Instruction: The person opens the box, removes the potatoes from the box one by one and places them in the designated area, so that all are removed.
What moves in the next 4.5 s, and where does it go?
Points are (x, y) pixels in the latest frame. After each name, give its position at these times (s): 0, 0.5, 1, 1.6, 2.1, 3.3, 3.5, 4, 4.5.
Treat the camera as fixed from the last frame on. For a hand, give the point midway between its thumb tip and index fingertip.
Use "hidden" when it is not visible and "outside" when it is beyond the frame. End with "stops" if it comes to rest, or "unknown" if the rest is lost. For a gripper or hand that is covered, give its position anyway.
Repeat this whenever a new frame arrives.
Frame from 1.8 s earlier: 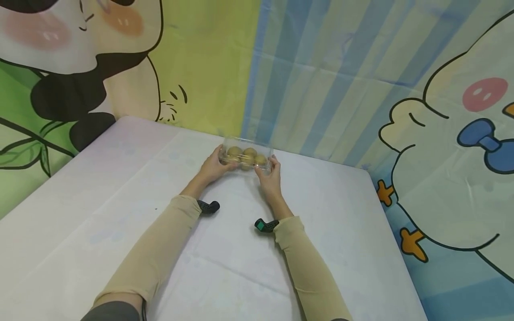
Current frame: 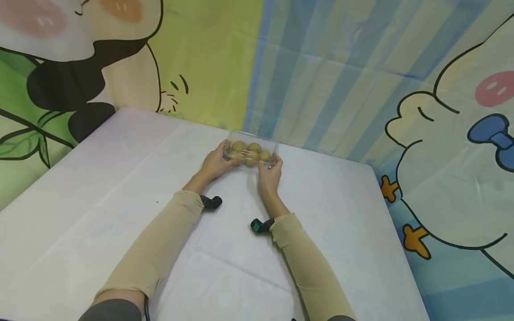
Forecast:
right hand: (266, 157) (268, 156) (272, 157) (270, 153) (268, 151) (280, 139) (284, 137) (279, 141) (265, 148)

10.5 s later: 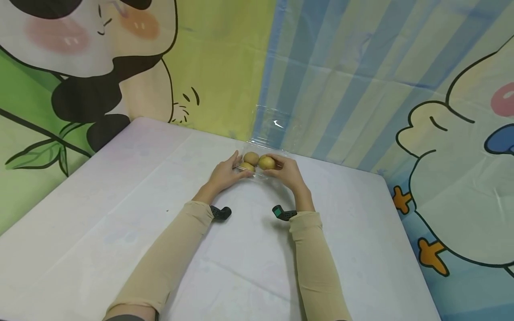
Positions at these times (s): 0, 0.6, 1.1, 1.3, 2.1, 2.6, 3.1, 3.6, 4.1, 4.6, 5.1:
small yellow potato: (267, 162) (280, 161) (301, 164) (304, 166) (303, 171) stops
right hand: (262, 163) (277, 160) (298, 163) (301, 166) (302, 171) stops

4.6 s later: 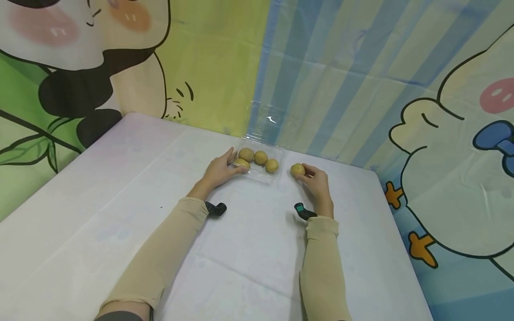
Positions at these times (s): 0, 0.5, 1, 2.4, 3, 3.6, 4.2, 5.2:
right hand: (298, 170) (297, 169) (295, 170) (252, 157) (248, 163) (245, 165) (243, 165) (239, 165)

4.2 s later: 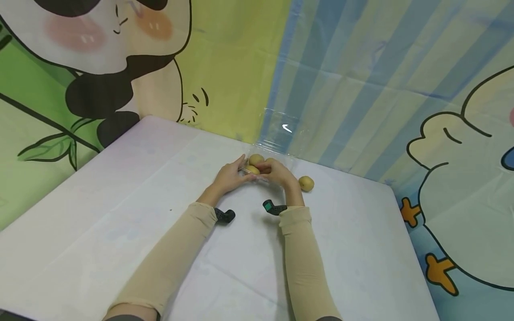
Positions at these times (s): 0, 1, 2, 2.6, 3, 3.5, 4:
small yellow potato: (252, 170) (254, 171) (256, 167) (262, 157) (272, 155) (292, 157) (318, 166)
right hand: (254, 172) (250, 171) (255, 167) (261, 157) (270, 155) (291, 158) (317, 165)

